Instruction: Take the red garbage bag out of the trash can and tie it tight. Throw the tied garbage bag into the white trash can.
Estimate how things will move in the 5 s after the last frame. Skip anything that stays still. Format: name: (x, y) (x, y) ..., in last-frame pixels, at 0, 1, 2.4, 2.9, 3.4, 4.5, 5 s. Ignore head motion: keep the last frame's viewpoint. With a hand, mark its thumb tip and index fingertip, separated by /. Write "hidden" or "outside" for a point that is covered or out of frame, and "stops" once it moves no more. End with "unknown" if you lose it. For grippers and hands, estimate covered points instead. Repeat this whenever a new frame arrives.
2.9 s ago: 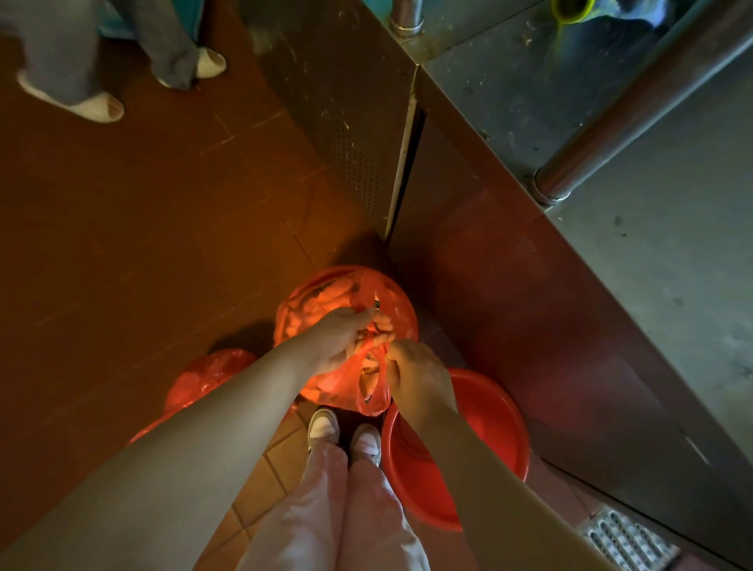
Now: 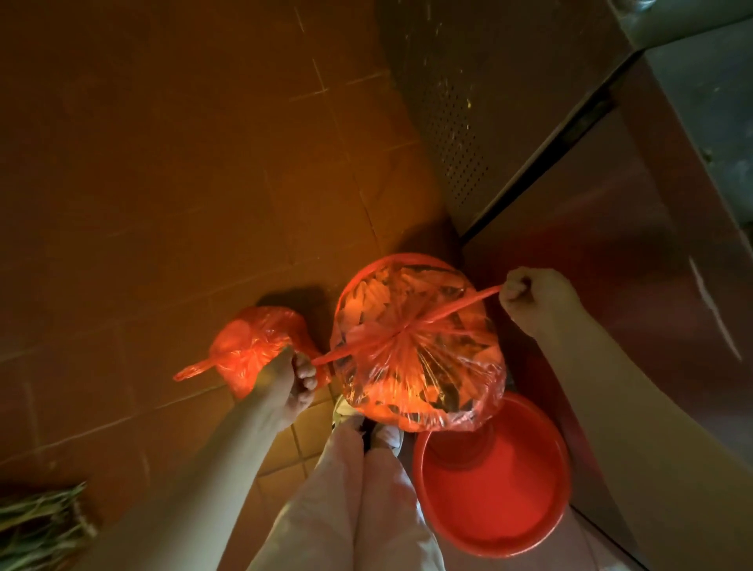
translucent red garbage bag of orange scraps: (418, 347) (288, 373) (28, 390) (111, 397) (110, 406) (55, 427) outside
plain red tied garbage bag: (259, 345) (259, 345) (259, 345) (259, 345) (259, 345) (202, 351) (51, 316)
left hand: (286, 346)/(298, 364) (295, 341)/(289, 315) (9, 407)/(9, 412) (62, 423)/(58, 424) (85, 435)/(86, 435) (35, 447)/(28, 451) outside
right hand: (516, 284)/(522, 272) (294, 317)/(288, 317) unknown

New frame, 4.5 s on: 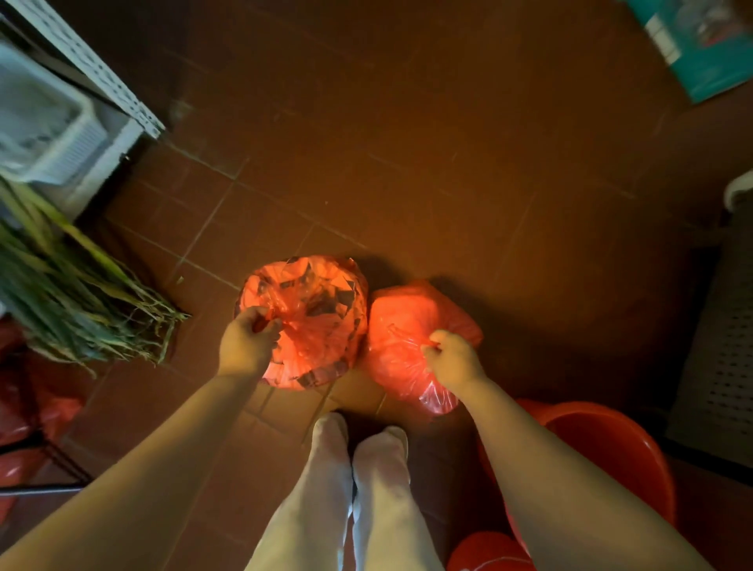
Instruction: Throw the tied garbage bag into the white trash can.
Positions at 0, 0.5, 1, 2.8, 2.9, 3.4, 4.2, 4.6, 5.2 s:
translucent red garbage bag of orange scraps: (304, 320) (242, 290) (32, 61) outside outside outside outside outside outside
plain red tied garbage bag: (414, 344) (455, 272) (426, 56) outside outside outside outside outside outside
left hand: (277, 321)/(276, 323) (208, 226)/(208, 220) outside outside outside outside outside outside outside
right hand: (425, 351)/(428, 352) (483, 215)/(488, 204) outside outside outside outside outside outside outside

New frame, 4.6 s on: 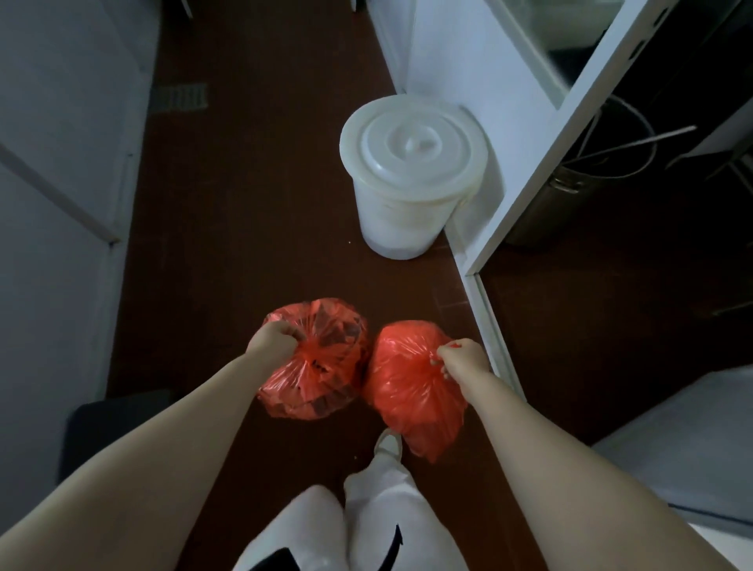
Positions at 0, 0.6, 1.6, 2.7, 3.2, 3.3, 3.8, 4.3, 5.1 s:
translucent red garbage bag of orange scraps: (315, 359) (344, 308) (354, 286) (359, 290) stops
plain red tied garbage bag: (415, 384) (437, 316) (432, 296) (427, 299) (429, 306) stops
round white trash can lid: (413, 146) (413, 146) (413, 146) (413, 146) (413, 145) (413, 144) (407, 148) (387, 154) (340, 139)
left hand: (286, 348)/(305, 343) (333, 250)/(347, 249) (356, 219)/(366, 221) (370, 221)/(370, 221) (375, 191)/(378, 195) (376, 191)/(377, 195) (364, 189)/(365, 196) (342, 195)/(343, 200) (304, 187)/(304, 184)
right hand: (442, 354)/(436, 356) (453, 268)/(450, 268) (444, 234)/(447, 233) (442, 235)/(441, 235) (457, 195)/(451, 197) (458, 194)/(453, 195) (460, 189)/(456, 194) (451, 179)/(452, 181) (390, 141)/(390, 142)

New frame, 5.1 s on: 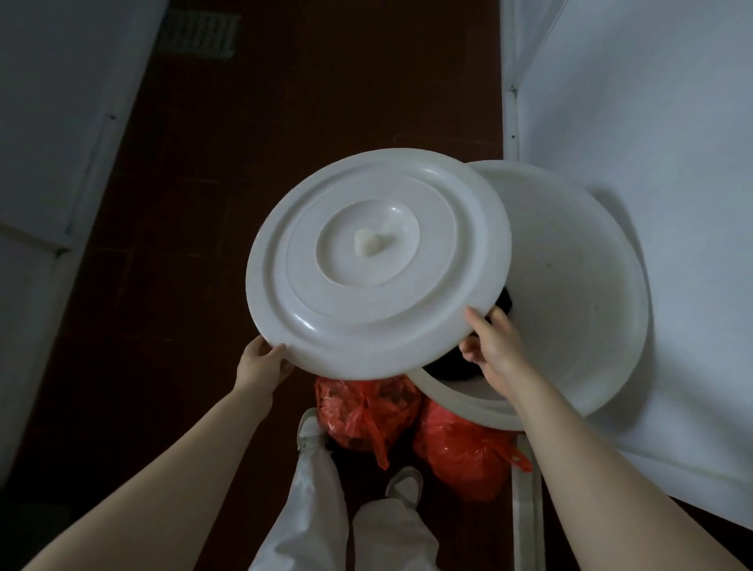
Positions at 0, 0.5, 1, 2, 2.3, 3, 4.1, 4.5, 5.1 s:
translucent red garbage bag of orange scraps: (367, 410) (367, 410) (367, 410) (367, 410) (367, 410) (367, 410) (368, 392) (364, 432) (368, 459)
round white trash can lid: (374, 257) (343, 247) (326, 254) (352, 270) (352, 272) (344, 295) stops
left hand: (282, 346)/(285, 335) (284, 332)/(277, 328) (296, 313)/(298, 317) (287, 322)/(286, 319) (299, 336)/(299, 328) (354, 426)/(348, 413) (339, 456)/(337, 439) (322, 482)/(319, 462) (297, 514)/(250, 475)
right hand: (467, 309)/(466, 310) (378, 269)/(381, 272) (338, 272)/(339, 275) (347, 310)/(361, 308) (345, 333)/(363, 333) (409, 436)/(416, 428) (371, 441)/(368, 442) (378, 461)/(369, 468) (425, 531)/(424, 548)

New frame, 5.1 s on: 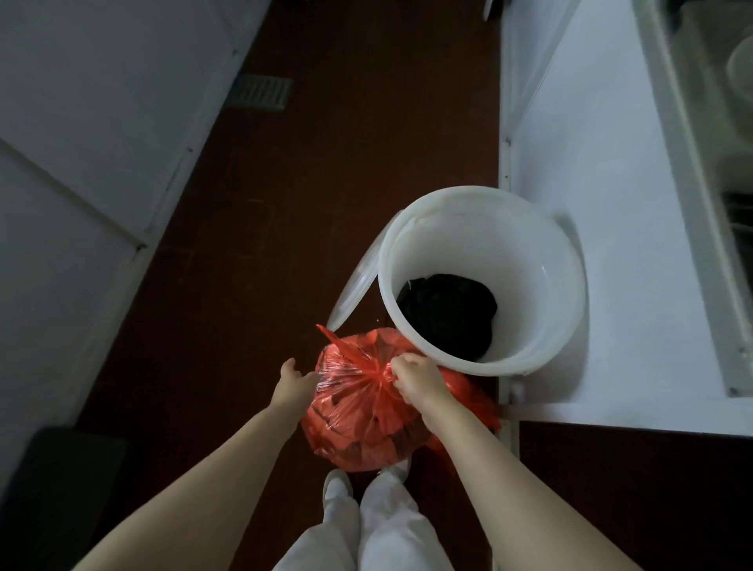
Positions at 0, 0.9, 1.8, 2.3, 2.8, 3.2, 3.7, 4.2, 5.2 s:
translucent red garbage bag of orange scraps: (367, 398) (415, 287) (456, 318) (438, 321) stops
plain red tied garbage bag: (471, 403) (471, 403) (471, 403) (471, 403) (471, 403) (471, 403) (471, 403) (471, 403) (474, 426)
left hand: (320, 373)/(291, 358) (391, 222)/(384, 219) (430, 224)/(431, 225) (438, 229)/(441, 231) (436, 287)/(444, 289) (420, 358)/(429, 364) (427, 382)/(431, 376) (432, 392)/(436, 381) (418, 401)/(424, 402)
right hand: (394, 366)/(393, 373) (492, 230)/(498, 225) (507, 274)/(507, 278) (501, 286)/(509, 285) (510, 350)/(505, 347) (500, 432)/(489, 431) (498, 443)/(503, 436) (480, 420)/(496, 417) (504, 442)/(503, 442)

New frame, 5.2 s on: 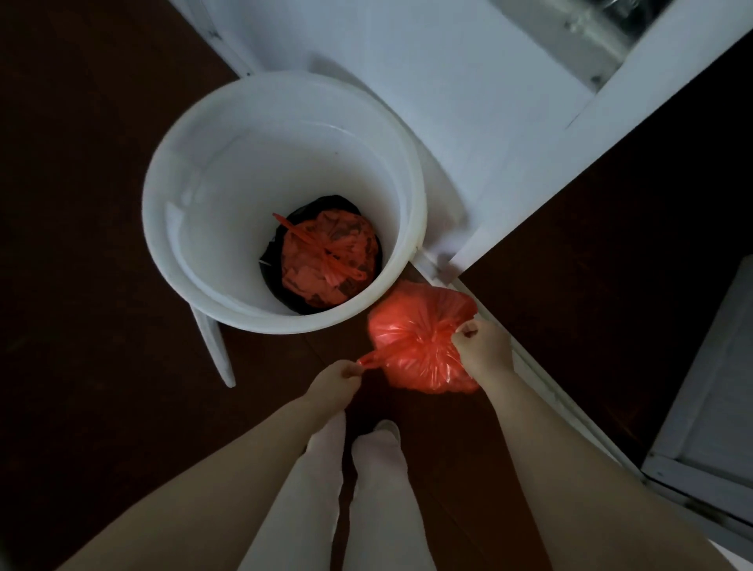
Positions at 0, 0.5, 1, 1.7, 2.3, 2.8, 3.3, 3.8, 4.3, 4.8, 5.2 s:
plain red tied garbage bag: (424, 338) (453, 356) (441, 326) (302, 211) (294, 236) (313, 237) stops
round white trash can lid: (213, 344) (213, 344) (213, 344) (213, 344) (213, 344) (213, 344) (213, 344) (180, 296) (182, 295) (204, 291) (200, 292)
left hand: (354, 380)/(362, 371) (335, 378)/(344, 364) (242, 355)/(250, 345) (5, 272)/(19, 258) (24, 285)/(47, 278) (54, 311)/(77, 306) (71, 380)/(86, 371) (86, 406)/(98, 397) (139, 350)/(147, 343) (184, 294)/(183, 284) (188, 300)/(186, 293)
right hand: (456, 333)/(455, 333) (512, 321)/(515, 320) (494, 158)/(515, 129) (233, 74)/(254, 58) (215, 193)/(227, 181) (221, 210)/(215, 216) (174, 347)/(178, 343) (183, 329)/(199, 325) (193, 325)/(191, 331) (192, 318)/(199, 310) (181, 317)/(197, 302)

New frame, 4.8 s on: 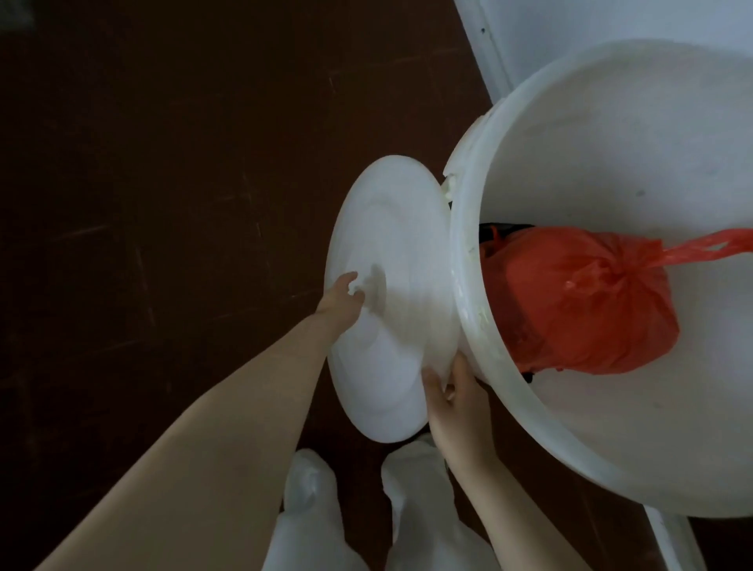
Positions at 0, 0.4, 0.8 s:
round white trash can lid: (386, 297) (375, 293) (309, 301)
left hand: (361, 290)/(354, 271) (353, 297)/(347, 281) (288, 311)/(278, 299)
right hand: (424, 367)/(425, 352) (417, 362)/(424, 336) (395, 376)/(425, 311)

